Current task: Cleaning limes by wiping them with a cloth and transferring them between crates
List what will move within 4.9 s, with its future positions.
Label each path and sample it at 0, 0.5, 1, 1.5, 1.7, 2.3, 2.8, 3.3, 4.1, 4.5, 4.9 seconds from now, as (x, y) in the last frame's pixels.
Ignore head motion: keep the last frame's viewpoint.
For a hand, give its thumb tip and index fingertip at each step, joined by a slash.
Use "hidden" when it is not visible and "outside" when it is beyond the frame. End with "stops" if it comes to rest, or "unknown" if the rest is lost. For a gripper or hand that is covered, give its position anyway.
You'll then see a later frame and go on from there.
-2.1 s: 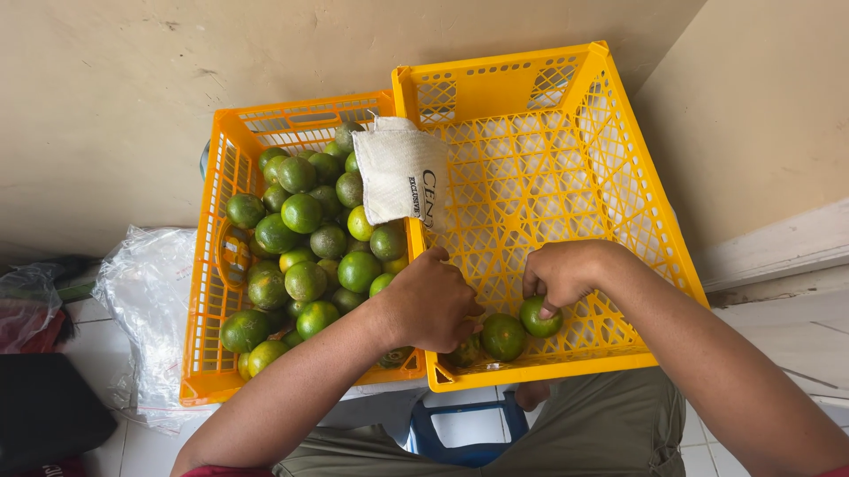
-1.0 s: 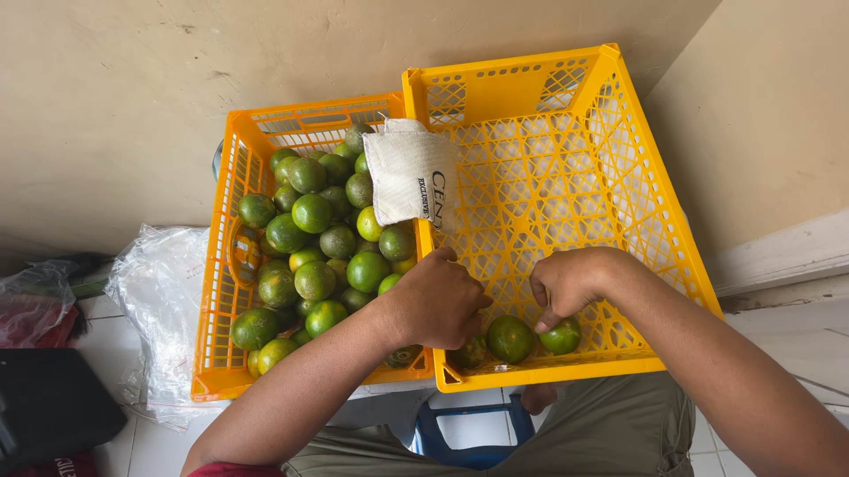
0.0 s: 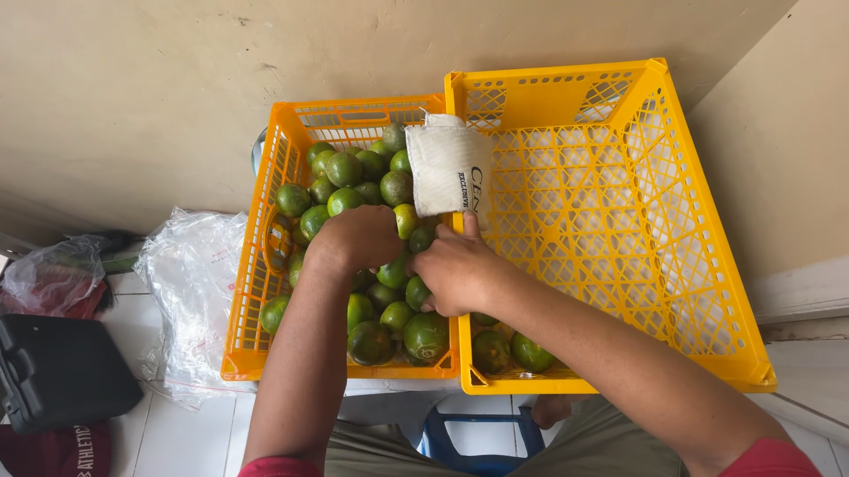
white cloth with black lettering: (447, 167) (447, 167) (447, 167) (533, 192) (531, 189) (519, 192) (516, 199) (511, 172) (500, 181) (478, 173) (501, 169)
green lime: (421, 293) (415, 247) (418, 198) (422, 185) (422, 186) (461, 173) (460, 174) (466, 172) (475, 182) (458, 170) (452, 172)
left hand: (396, 241)/(383, 257) (444, 191)/(433, 223) (429, 169)/(418, 192) (433, 157)/(427, 171) (432, 157)/(429, 170) (461, 180)/(455, 150) (456, 180)/(452, 149) (459, 178)/(459, 144) (477, 201)/(470, 149) (463, 186)/(452, 149) (439, 177)/(445, 156)
right hand: (423, 310)/(428, 282) (413, 250)/(421, 219) (505, 163)/(539, 129) (499, 250)/(499, 194) (504, 221)/(505, 207) (513, 129)/(504, 132) (510, 176)/(506, 164) (506, 189)/(487, 152) (519, 161)/(509, 137) (481, 194)/(474, 144) (475, 193)/(466, 146)

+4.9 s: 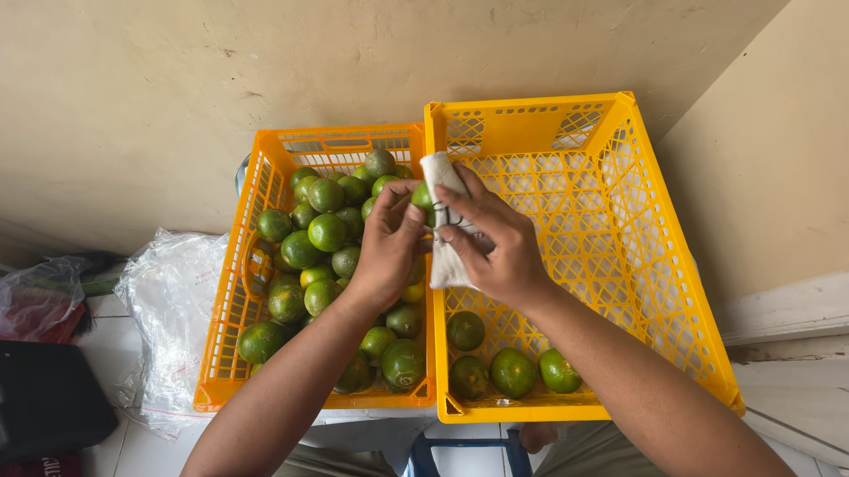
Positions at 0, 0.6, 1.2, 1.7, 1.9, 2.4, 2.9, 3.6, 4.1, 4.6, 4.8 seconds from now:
white cloth with black lettering: (446, 223) (450, 222) (456, 226) (453, 225) (474, 232) (465, 231) (473, 228) (457, 225) (463, 232) (462, 232) (447, 223)
green lime: (428, 203) (433, 203) (442, 204) (436, 202) (450, 206) (439, 199) (443, 206) (433, 204) (447, 212) (444, 210) (431, 201)
left hand: (416, 207)/(423, 186) (426, 204)/(433, 179) (438, 215)/(441, 173) (434, 215)/(432, 173) (449, 222)/(447, 177) (422, 201)/(433, 170) (432, 210)/(436, 174) (418, 204)/(431, 179) (441, 217)/(442, 185) (435, 214)/(437, 191) (424, 205)/(429, 185)
right hand: (446, 225)/(437, 182) (447, 227)/(436, 191) (465, 214)/(453, 175) (455, 223)/(448, 183) (487, 195)/(462, 167) (479, 200)/(461, 169) (483, 199)/(464, 173) (469, 212)/(445, 194) (475, 207)/(457, 174) (473, 207)/(454, 170) (451, 219)/(436, 175)

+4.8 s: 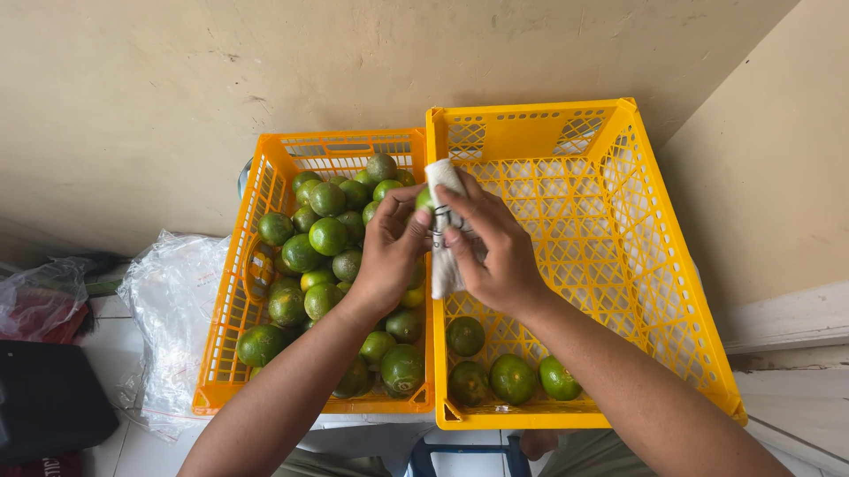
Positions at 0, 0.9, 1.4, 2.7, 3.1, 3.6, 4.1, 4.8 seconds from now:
white cloth with black lettering: (444, 229) (478, 247) (476, 244) (451, 233) (441, 236) (475, 246) (479, 254) (467, 244)
green lime: (430, 207) (445, 216) (444, 213) (438, 213) (430, 219) (450, 216) (452, 218) (441, 213)
left hand: (423, 211)/(427, 190) (428, 213)/(437, 196) (421, 213)/(437, 198) (429, 217)/(432, 187) (406, 202)/(423, 197) (445, 231)/(440, 190) (444, 228)/(442, 193) (417, 205)/(436, 197)
right hand: (449, 225)/(434, 181) (483, 206)/(457, 175) (484, 201)/(465, 176) (456, 227)/(441, 191) (444, 231)/(427, 197) (487, 212)/(462, 186) (491, 207)/(464, 186) (475, 213)/(454, 183)

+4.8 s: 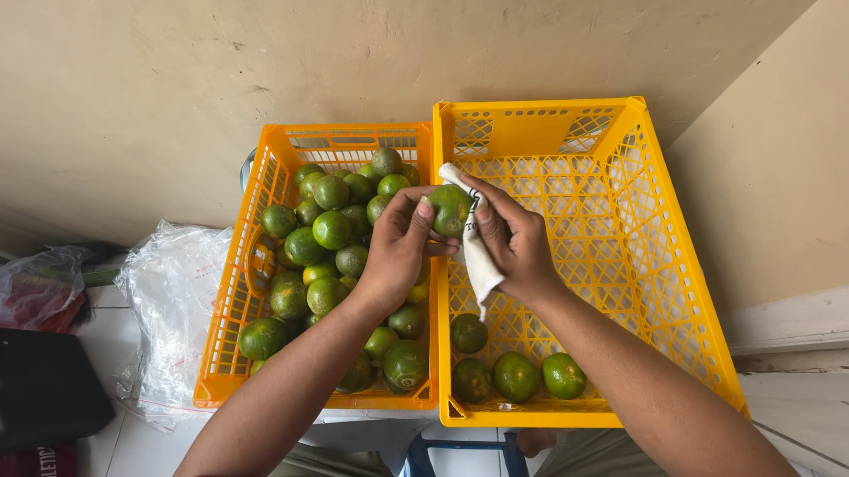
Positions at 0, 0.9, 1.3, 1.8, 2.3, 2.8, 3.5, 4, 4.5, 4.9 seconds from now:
white cloth with black lettering: (475, 241) (458, 230) (453, 233) (455, 239) (456, 236) (463, 243) (463, 232) (460, 240) (457, 239) (464, 242)
green lime: (448, 209) (442, 199) (436, 208) (439, 212) (439, 207) (452, 199) (435, 194) (446, 209) (438, 204) (449, 201)
left hand: (424, 201)/(442, 193) (433, 210)/(431, 175) (420, 203)/(426, 182) (417, 202)/(427, 189) (414, 198)/(427, 177) (440, 211)/(446, 171) (410, 196)/(427, 174) (437, 213)/(445, 180) (424, 203)/(427, 174) (440, 213)/(429, 174)
right hand: (484, 210)/(463, 179) (463, 224)/(455, 180) (455, 230)/(440, 188) (457, 227)/(447, 183) (458, 226)/(449, 185) (469, 214)/(468, 168) (463, 224)/(462, 186) (476, 217)/(456, 179) (465, 222)/(448, 187) (481, 210)/(463, 170)

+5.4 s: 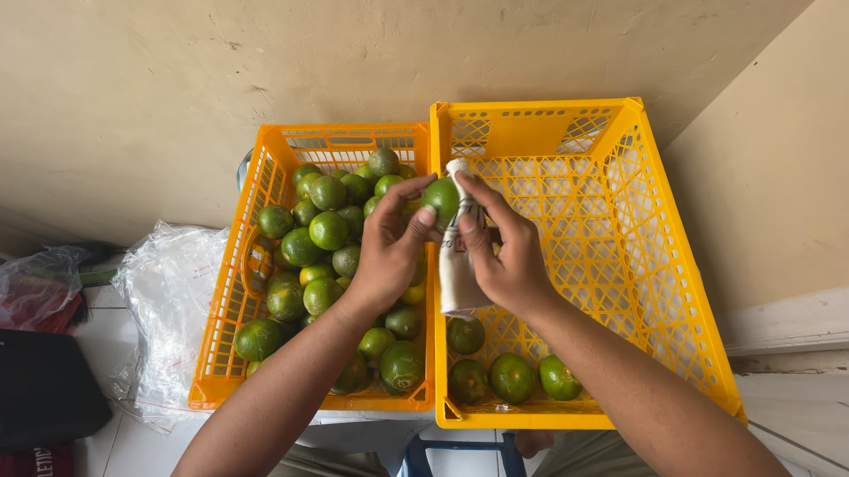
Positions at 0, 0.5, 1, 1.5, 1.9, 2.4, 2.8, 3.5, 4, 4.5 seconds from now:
left hand: (429, 209)/(430, 176) (419, 202)/(430, 180) (412, 201)/(423, 180) (414, 200)/(423, 176) (447, 219)/(445, 176) (448, 222)/(446, 177) (449, 225)/(446, 185) (450, 223)/(456, 187) (448, 223)/(448, 184) (447, 223)/(446, 181)
right hand: (466, 218)/(455, 175) (460, 226)/(450, 184) (452, 229)/(437, 190) (462, 221)/(452, 178) (475, 209)/(462, 171) (480, 206)/(468, 173) (473, 214)/(461, 180) (488, 199)/(465, 173) (475, 212)/(463, 177) (473, 213)/(461, 177)

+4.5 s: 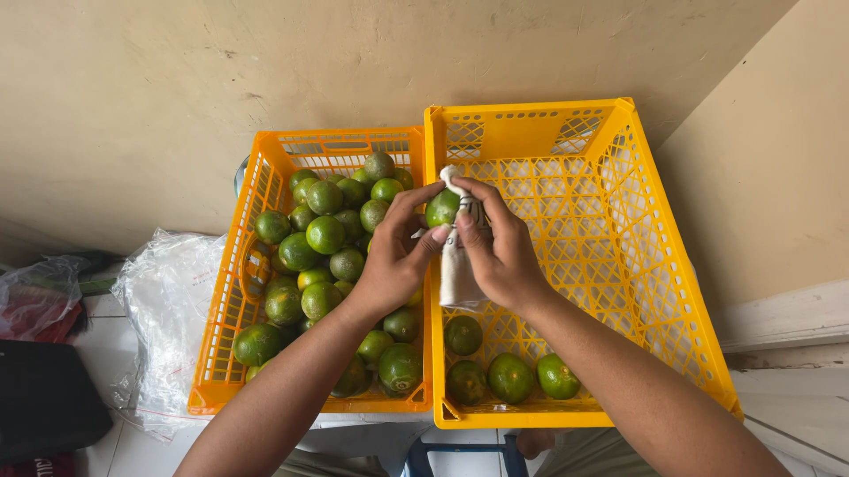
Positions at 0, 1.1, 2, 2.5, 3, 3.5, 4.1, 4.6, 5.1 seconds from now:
white cloth with black lettering: (458, 242) (450, 245) (457, 248) (455, 246) (445, 239) (445, 230) (450, 239) stops
green lime: (444, 209) (440, 205) (445, 208) (445, 208) (441, 211) (429, 200) (436, 207) stops
left hand: (442, 225)/(439, 183) (437, 216)/(441, 180) (440, 223)/(438, 180) (439, 222)/(439, 183) (436, 219)/(444, 188) (418, 204)/(427, 174) (433, 218)/(434, 181) (446, 229)/(436, 187) (443, 221)/(439, 189)

